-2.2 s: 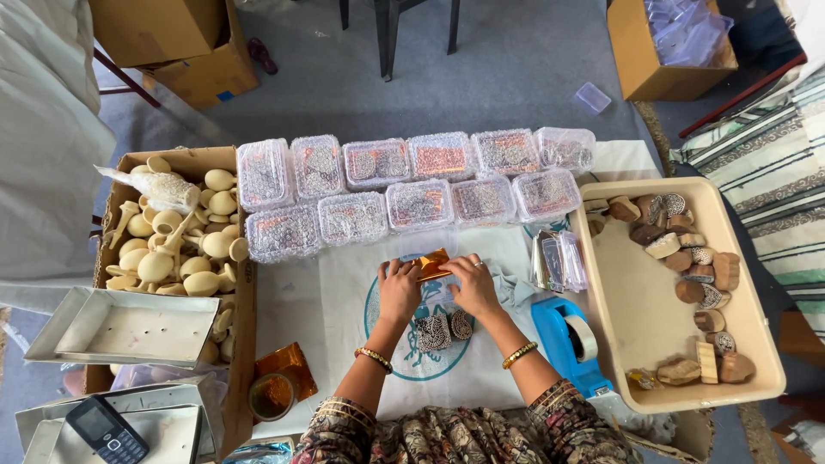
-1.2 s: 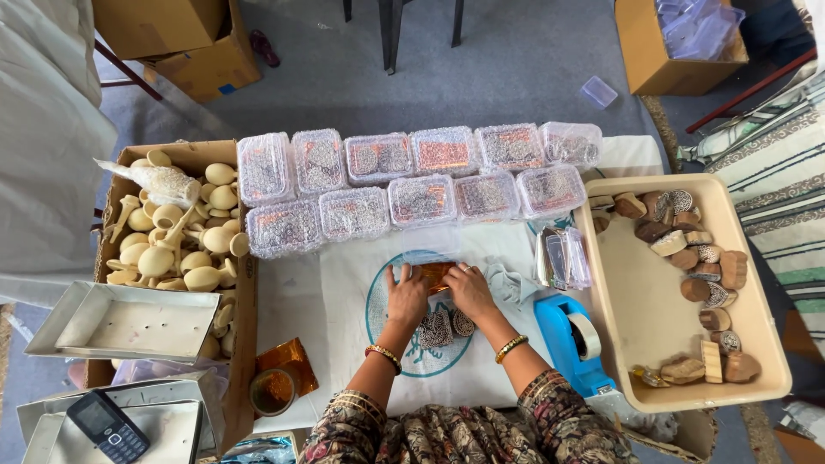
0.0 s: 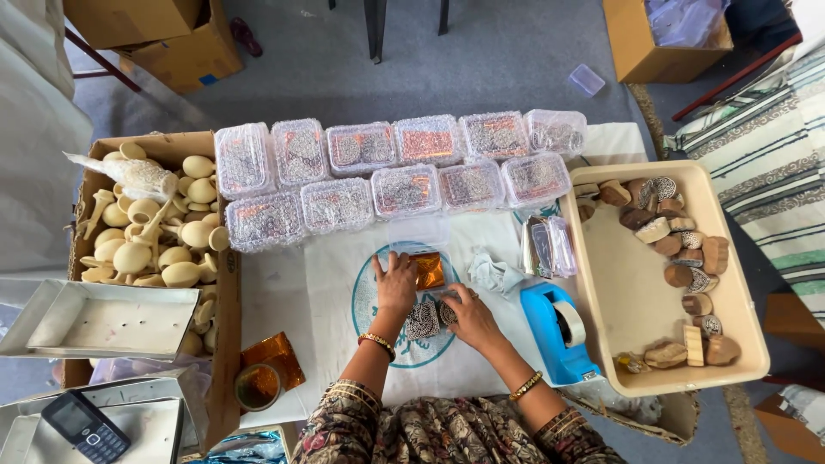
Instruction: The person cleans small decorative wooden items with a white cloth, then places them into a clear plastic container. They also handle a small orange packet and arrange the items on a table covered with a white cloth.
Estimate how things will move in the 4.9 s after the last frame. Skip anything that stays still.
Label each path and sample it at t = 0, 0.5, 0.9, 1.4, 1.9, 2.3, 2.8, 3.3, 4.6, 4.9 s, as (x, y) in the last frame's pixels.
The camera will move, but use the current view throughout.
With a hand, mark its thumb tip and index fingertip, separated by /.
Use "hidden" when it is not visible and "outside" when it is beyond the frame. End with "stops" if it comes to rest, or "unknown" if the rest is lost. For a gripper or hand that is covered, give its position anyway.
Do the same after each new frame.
small round carved wooden stamp: (447, 311) (446, 285) (432, 269) (439, 267) (439, 267) (439, 267) (439, 267) (439, 267) hidden hidden
larger patterned wooden stamp: (421, 320) (421, 320) (421, 320) (417, 323) (413, 289) (407, 270) (409, 272) (414, 272) (413, 280) (413, 282)
left hand: (407, 282)/(411, 268) (407, 280)/(413, 265) (408, 281)/(414, 262) (403, 289)/(403, 284) (372, 308)/(376, 297) (373, 316)/(375, 305) (378, 308)/(379, 297) (393, 241)/(383, 222) (410, 304)/(391, 274) (408, 305)/(390, 276)
right hand: (450, 330)/(443, 300) (444, 304)/(443, 268) (438, 284)/(431, 254) (425, 342)/(414, 302) (419, 314)/(413, 274) (413, 289)/(405, 252) (420, 287)/(413, 248) (449, 246)/(462, 212) (424, 277)/(428, 261) (422, 274)/(429, 264)

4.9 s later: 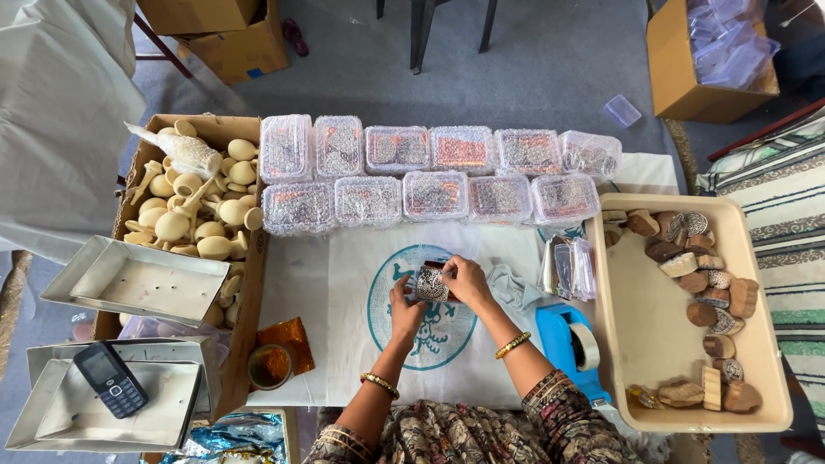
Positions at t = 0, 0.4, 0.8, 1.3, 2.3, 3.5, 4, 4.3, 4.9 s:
small orange foil packet: hidden (438, 266) (453, 278) (453, 289) (444, 294) hidden hidden hidden hidden
larger patterned wooden stamp: (431, 284) (433, 279) (428, 262) (445, 273) (434, 277) stops
clear plastic container with hinged lid: (433, 281) (428, 282) (438, 278) (450, 278) (445, 278) stops
left hand: (423, 305)/(408, 275) (421, 301)/(402, 274) (444, 273)/(420, 243) (440, 281)/(448, 254) (416, 246)/(414, 224) (423, 309)/(425, 293) (418, 311)/(426, 294) (425, 307)/(426, 296) (423, 318)/(422, 290)
right hand: (439, 277)/(448, 269) (440, 281)/(446, 264) (448, 284)/(453, 265) (457, 289)/(460, 270) (475, 259)/(494, 228) (460, 303)/(464, 293) (464, 300)/(461, 284) (461, 307)/(463, 282) (507, 282)/(522, 254)

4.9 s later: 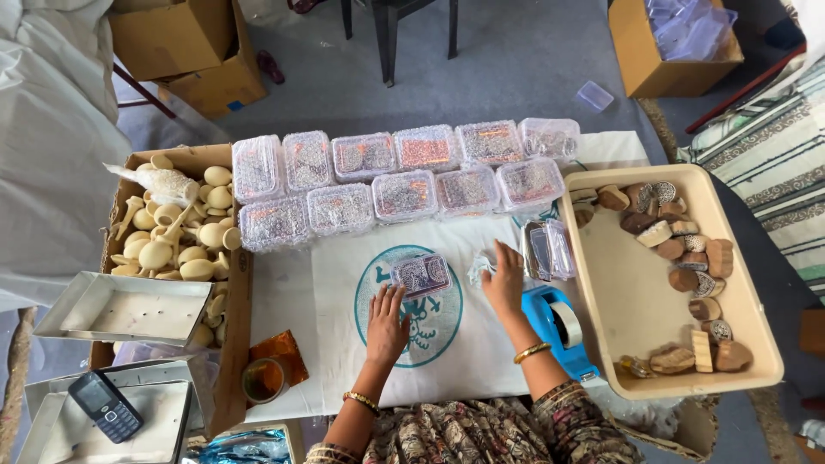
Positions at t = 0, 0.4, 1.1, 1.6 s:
left hand: (407, 314)/(402, 287) (409, 325)/(399, 293) (432, 335)/(422, 293) (513, 360)/(530, 321)
right hand: (485, 270)/(495, 240) (478, 299)/(477, 269) (499, 318)/(498, 301) (577, 411)/(575, 405)

